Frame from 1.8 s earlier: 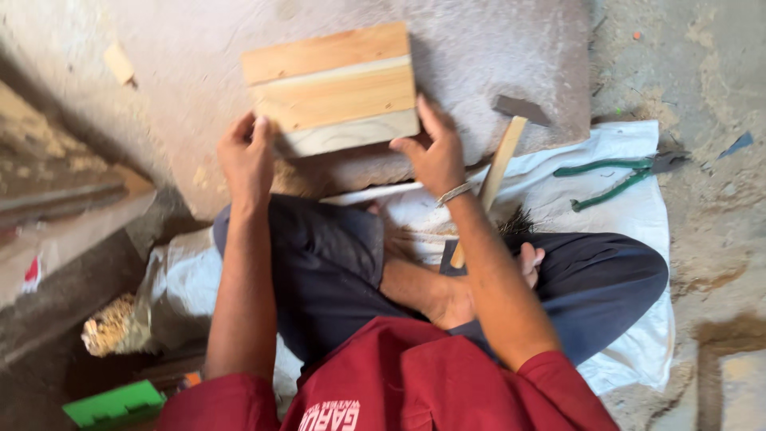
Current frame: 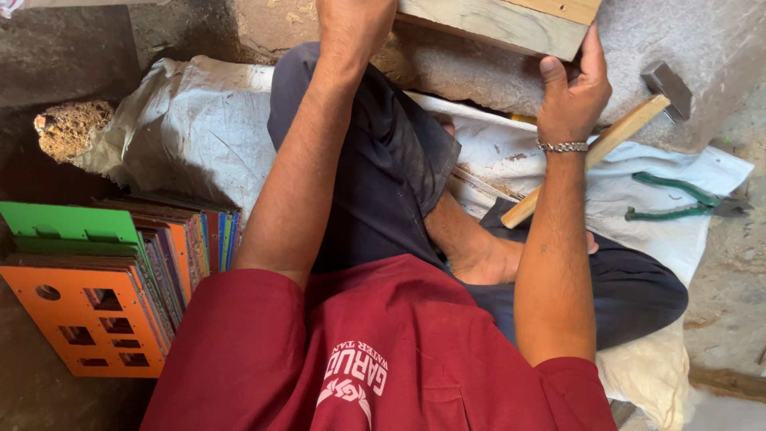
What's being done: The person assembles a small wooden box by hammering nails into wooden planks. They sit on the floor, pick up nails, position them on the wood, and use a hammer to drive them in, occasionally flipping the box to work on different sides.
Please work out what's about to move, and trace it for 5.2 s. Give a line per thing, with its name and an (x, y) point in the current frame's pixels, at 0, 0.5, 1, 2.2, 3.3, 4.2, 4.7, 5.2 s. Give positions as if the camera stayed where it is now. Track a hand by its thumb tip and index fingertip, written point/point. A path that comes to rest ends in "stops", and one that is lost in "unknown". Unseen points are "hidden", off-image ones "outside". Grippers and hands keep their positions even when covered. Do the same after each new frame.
wooden plank box: (497, 17) (491, 25) outside stops
hammer with wooden handle: (613, 138) (613, 138) (599, 154) (672, 157) (665, 145) (675, 146) (658, 147) (694, 52)
small metal nail: hidden hidden hidden (598, 206) hidden hidden hidden outside
left hand: outside/(380, 1) outside (439, 22)/(441, 12) (600, 200)/(601, 196) outside outside outside outside
right hand: (541, 58)/(589, 13) (542, 58)/(587, 20) (585, 155)/(658, 144) (720, 224)/(702, 182) (668, 218)/(680, 170) (719, 198)/(698, 150) (657, 191)/(680, 156) (676, 137)/(738, 88)

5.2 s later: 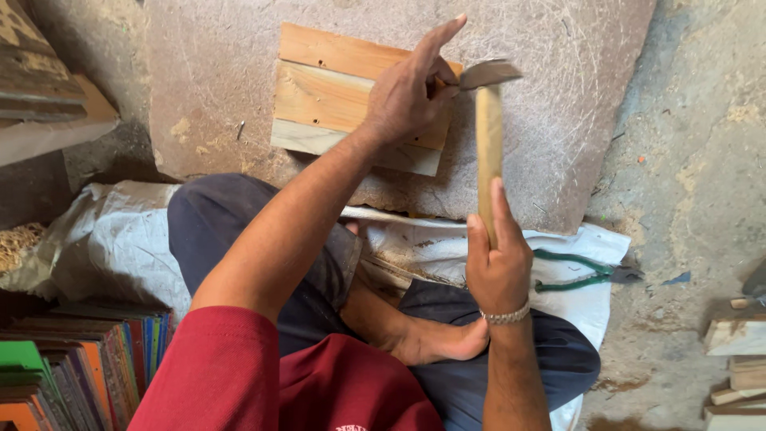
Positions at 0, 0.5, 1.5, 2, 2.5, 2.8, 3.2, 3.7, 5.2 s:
hammer with wooden handle: (490, 146) (486, 138) (544, 271) (535, 208) (526, 207) (525, 212) (524, 206) (523, 208) (526, 178)
small metal nail: hidden hidden hidden hidden hidden hidden (436, 270) (405, 196) (439, 105)
left hand: (452, 89)/(456, 14) (447, 87)/(445, 12) (431, 68)/(434, 30) (431, 68)/(426, 25) (440, 291)/(439, 280) (448, 300)/(448, 294) (439, 274)/(439, 270) (400, 198)/(405, 192) (433, 109)/(438, 95)
right hand: (477, 216)/(504, 178) (468, 212)/(495, 175) (460, 213)/(487, 183) (509, 251)/(538, 224) (511, 252)/(530, 219) (510, 256)/(530, 222) (509, 253)/(528, 220) (508, 249)/(527, 216) (500, 236)/(537, 202)

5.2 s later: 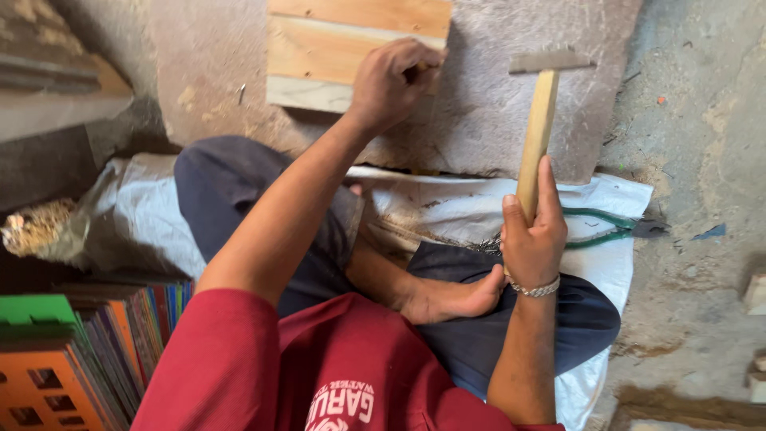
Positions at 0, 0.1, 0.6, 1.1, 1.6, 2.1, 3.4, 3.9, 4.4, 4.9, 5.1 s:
wooden plank box: (353, 48) (353, 48) (353, 48) (353, 48) (353, 48) (353, 48) (365, 58) (365, 53) (420, 74) (431, 134) (443, 114)
hammer with wooden handle: (537, 134) (527, 122) (534, 78) (645, 65) (745, 135) (527, 133) (554, 160) (554, 160) (554, 160) (544, 159) (546, 161)
left hand: (435, 68)/(439, 51) (434, 70)/(438, 31) (431, 68)/outside (416, 63)/outside (412, 57)/outside (410, 51)/(393, 6) (284, 93)/(284, 83) (282, 91)/(279, 79) (353, 95)/(326, 66) (404, 155)/(352, 59) (435, 158)/(375, 63)
right hand: (510, 196)/(549, 157) (498, 197)/(533, 157) (471, 185)/(499, 151) (518, 204)/(559, 174) (549, 202)/(599, 170) (482, 207)/(502, 179) (428, 120)/(443, 107) (433, 120)/(443, 108) (446, 158)/(445, 145) (519, 213)/(557, 200) (521, 208)/(532, 202)

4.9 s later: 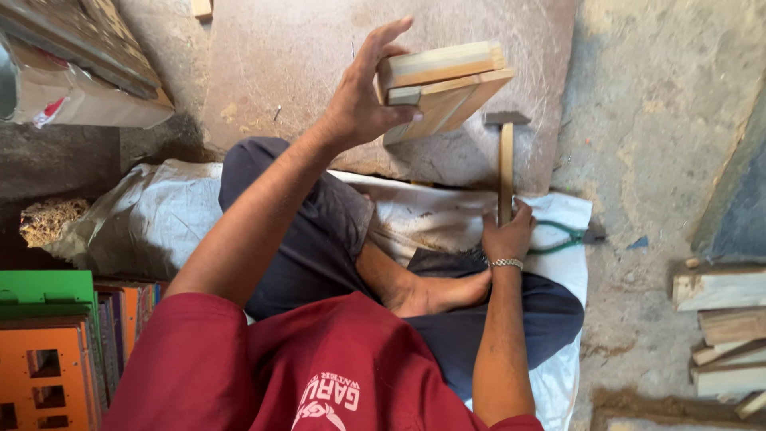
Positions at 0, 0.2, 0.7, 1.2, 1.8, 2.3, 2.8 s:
wooden plank box: (445, 91) (452, 84) (460, 72) (461, 72) (463, 69) (464, 66) (401, 73)
hammer with wooden handle: (506, 168) (508, 170) (532, 155) (503, 138) (486, 130) (492, 128) (526, 170)
left hand: (421, 113)/(408, 24) (442, 118)/(411, 43) (445, 99)/(421, 62) (446, 99)/(427, 66) (443, 98)/(426, 62) (445, 101)/(422, 61) (362, 39)/(340, 48)
right hand: (489, 208)/(518, 197) (491, 204)/(499, 202) (501, 211)/(533, 186) (477, 212)/(501, 174) (478, 208)/(503, 171) (487, 201)/(513, 162) (514, 197)/(537, 175)

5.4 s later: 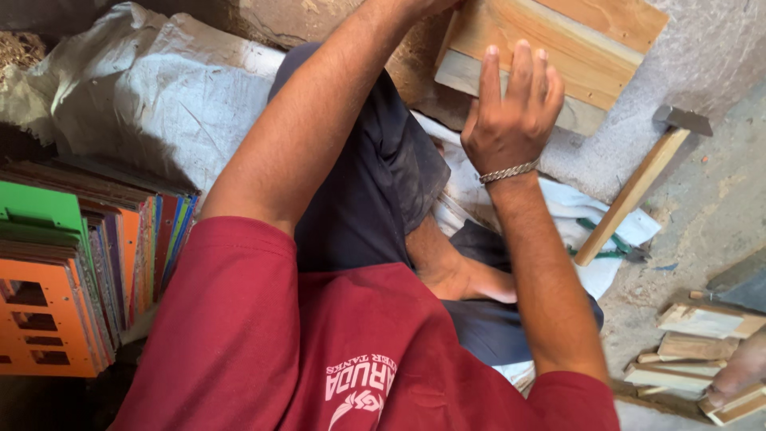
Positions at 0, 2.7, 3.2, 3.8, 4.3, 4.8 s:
wooden plank box: (551, 50) (580, 69) (559, 62) (553, 57) stops
hammer with wooden handle: (644, 177) (644, 177) (644, 177) (651, 176) (645, 151) (582, 24)
left hand: outside/(482, 11) outside/(488, 6) outside outside outside outside
right hand: (481, 93)/(493, 52) (518, 59)/(534, 22) outside/(545, 3) (599, 216)/(644, 217) (590, 212)/(641, 181) (552, 129)/(609, 72)

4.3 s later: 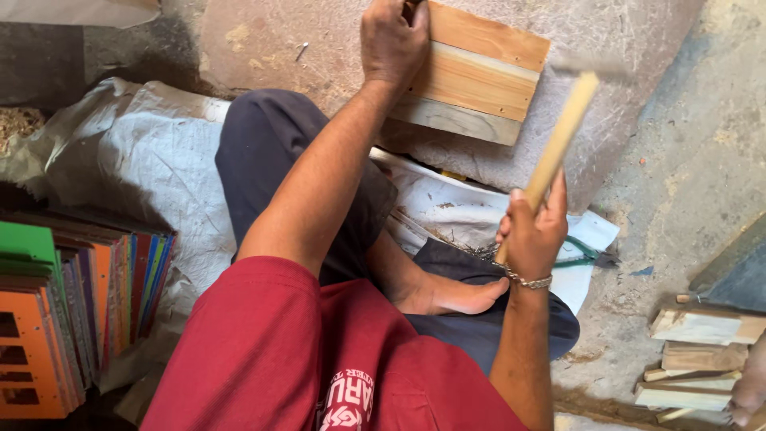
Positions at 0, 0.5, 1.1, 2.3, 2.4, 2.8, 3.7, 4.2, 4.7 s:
hammer with wooden handle: (560, 138) (464, 36) (577, 9) (452, 38) outside (485, 52) (572, 219) (573, 227) (578, 212)
left hand: (422, 2)/(416, 8) (417, 1)/outside (402, 7)/outside outside outside outside (473, 268)/(471, 255) (471, 268)/(473, 264) (471, 235)/(476, 227)
right hand: (516, 194)/(557, 162) (455, 121)/(482, 66) (489, 119)/(526, 72) (455, 118)/(474, 72) (486, 116)/(517, 80) (455, 146)/(483, 104) (539, 239)/(545, 224) (547, 244)/(552, 229) (542, 235)/(548, 220)

